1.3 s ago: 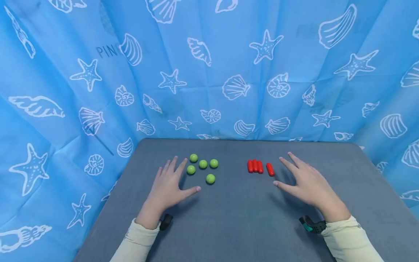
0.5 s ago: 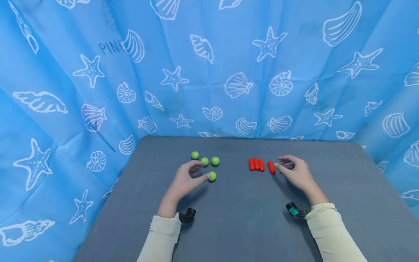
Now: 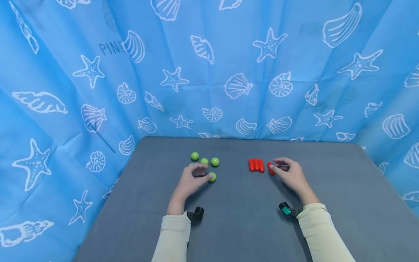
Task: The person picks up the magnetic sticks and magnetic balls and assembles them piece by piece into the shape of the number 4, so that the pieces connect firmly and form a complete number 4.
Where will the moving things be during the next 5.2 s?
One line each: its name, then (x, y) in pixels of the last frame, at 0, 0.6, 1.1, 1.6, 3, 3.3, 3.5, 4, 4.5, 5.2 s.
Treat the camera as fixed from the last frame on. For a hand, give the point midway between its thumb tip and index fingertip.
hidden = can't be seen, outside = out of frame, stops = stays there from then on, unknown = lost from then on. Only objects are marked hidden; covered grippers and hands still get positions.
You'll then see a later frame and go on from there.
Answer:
green magnetic ball: (212, 177) (212, 175) (211, 176) (211, 176) (219, 176) stops
red magnetic stick: (270, 168) (270, 167) (270, 167) (271, 167) (236, 179) (235, 181) (234, 181) (233, 183) (232, 184) (228, 186)
left hand: (214, 171) (219, 175) (218, 175) (218, 175) (225, 175) stops
right hand: (276, 163) (273, 167) (274, 167) (274, 167) (240, 180) (238, 182) (238, 182) (237, 184) (236, 184) (234, 187)

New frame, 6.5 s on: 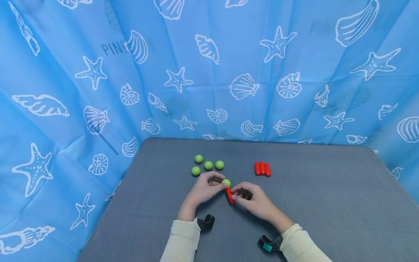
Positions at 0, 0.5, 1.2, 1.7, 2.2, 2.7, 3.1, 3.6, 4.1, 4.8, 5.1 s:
right hand: (236, 194) (238, 192) (238, 192) (238, 192) (239, 193) (239, 193) (240, 190) (238, 174) (225, 165) (224, 165) (230, 166)

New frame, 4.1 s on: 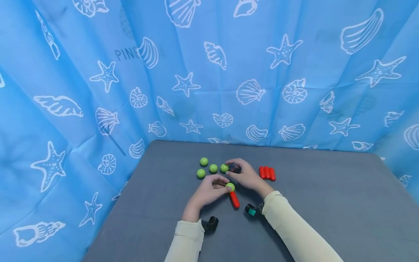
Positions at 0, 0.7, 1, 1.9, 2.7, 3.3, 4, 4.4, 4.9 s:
green magnetic ball: (225, 168) (225, 169) (231, 170) (249, 195) (248, 202) (247, 203) (244, 211) stops
right hand: (231, 168) (229, 168) (236, 169) (254, 194) (254, 201) (253, 202) (254, 202) (254, 202) (255, 197)

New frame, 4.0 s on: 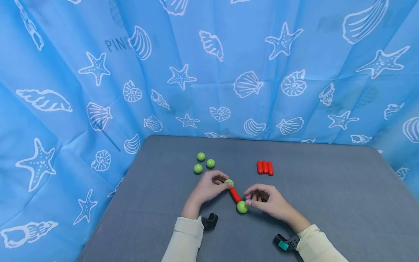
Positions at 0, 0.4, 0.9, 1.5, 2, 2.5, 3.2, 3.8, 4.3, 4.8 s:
red magnetic stick: (270, 169) (270, 169) (270, 169) (270, 169) (270, 169) (270, 167) (272, 166) (274, 166) (273, 164) (254, 176)
right hand: (251, 198) (252, 198) (253, 193) (263, 180) (276, 164) (276, 165) (276, 168) (279, 168) (279, 166) (262, 177)

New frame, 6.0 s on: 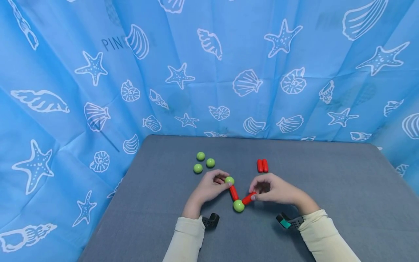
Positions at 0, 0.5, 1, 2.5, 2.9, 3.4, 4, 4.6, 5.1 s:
left hand: (235, 180) (235, 181) (235, 180) (236, 185) (237, 186) (237, 186) (239, 189) stops

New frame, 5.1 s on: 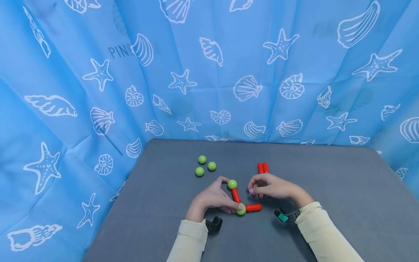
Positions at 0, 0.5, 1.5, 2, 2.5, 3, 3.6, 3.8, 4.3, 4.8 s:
green magnetic ball: (211, 166) (211, 166) (211, 166) (212, 166) (227, 163) (250, 182) (263, 196) (263, 196) (264, 198) (266, 204)
right hand: (254, 191) (240, 168) (217, 163) (216, 165) (231, 164) (256, 184) (269, 195) (270, 196) (271, 198) (272, 200)

